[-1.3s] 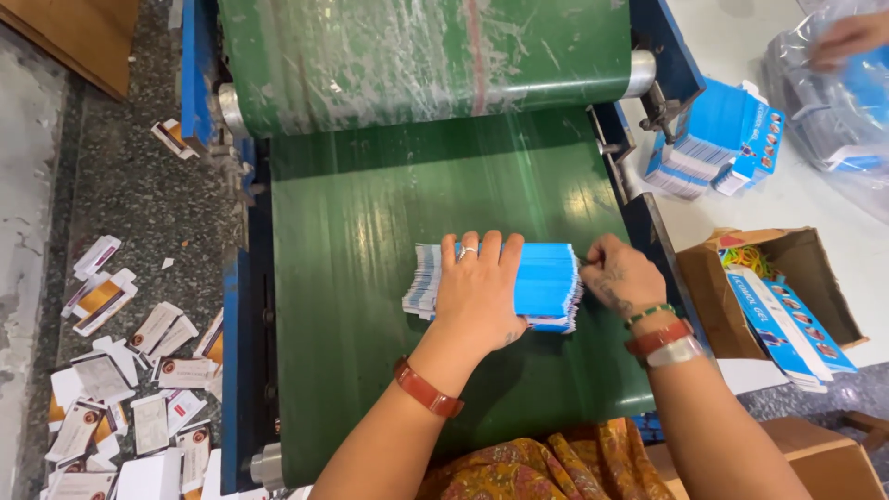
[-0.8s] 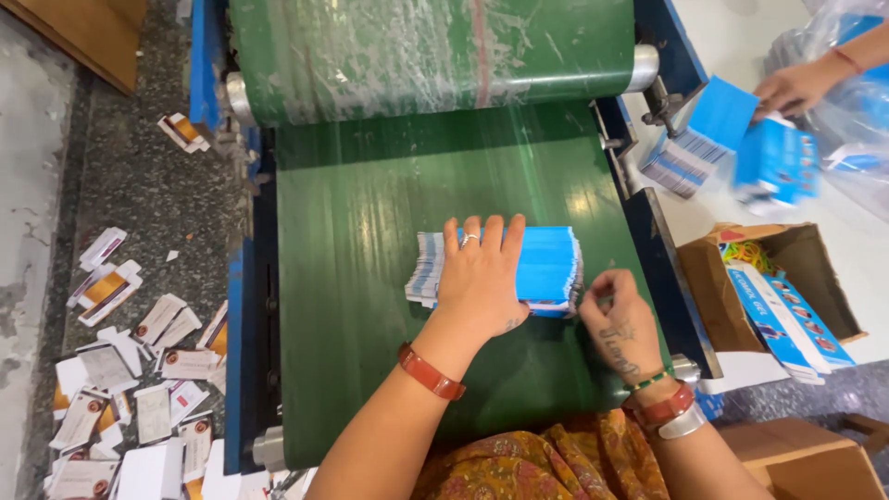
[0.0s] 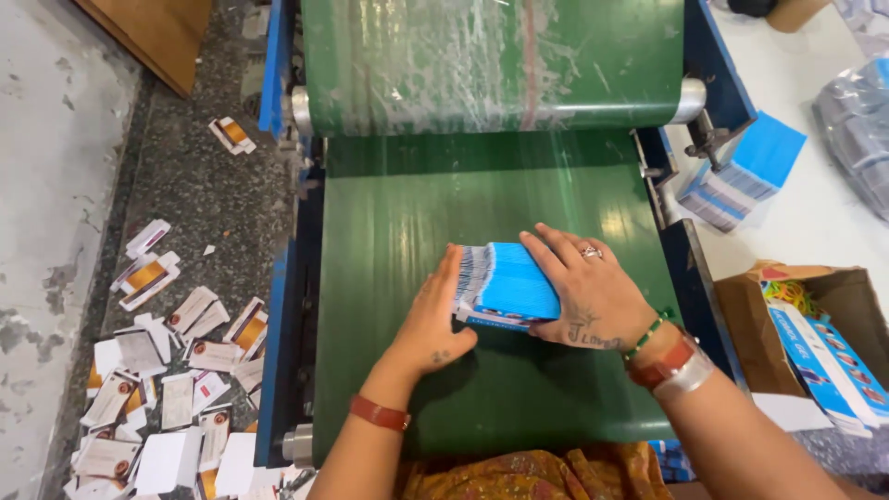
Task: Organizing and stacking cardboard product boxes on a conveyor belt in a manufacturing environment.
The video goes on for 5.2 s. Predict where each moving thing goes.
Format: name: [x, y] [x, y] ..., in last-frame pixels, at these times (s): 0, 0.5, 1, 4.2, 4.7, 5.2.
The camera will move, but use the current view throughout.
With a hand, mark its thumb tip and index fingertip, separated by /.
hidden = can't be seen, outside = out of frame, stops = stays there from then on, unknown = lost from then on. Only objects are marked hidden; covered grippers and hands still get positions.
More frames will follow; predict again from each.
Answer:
thick stack of folded blue cartons: [517, 285] [586, 391] outside hidden hidden hidden
thin bunch of flat blue-and-white Ucomol Gel cartons: [829, 365] [829, 365] [829, 365] [570, 317] [565, 330] [569, 332]
left hand: [466, 329]/[453, 248] [444, 318]/[439, 257] [475, 334]/[481, 289] unknown
right hand: [529, 331]/[528, 226] [616, 427]/[583, 326] outside [588, 319]/[599, 309] [585, 331]/[595, 318] [589, 331]/[601, 318]

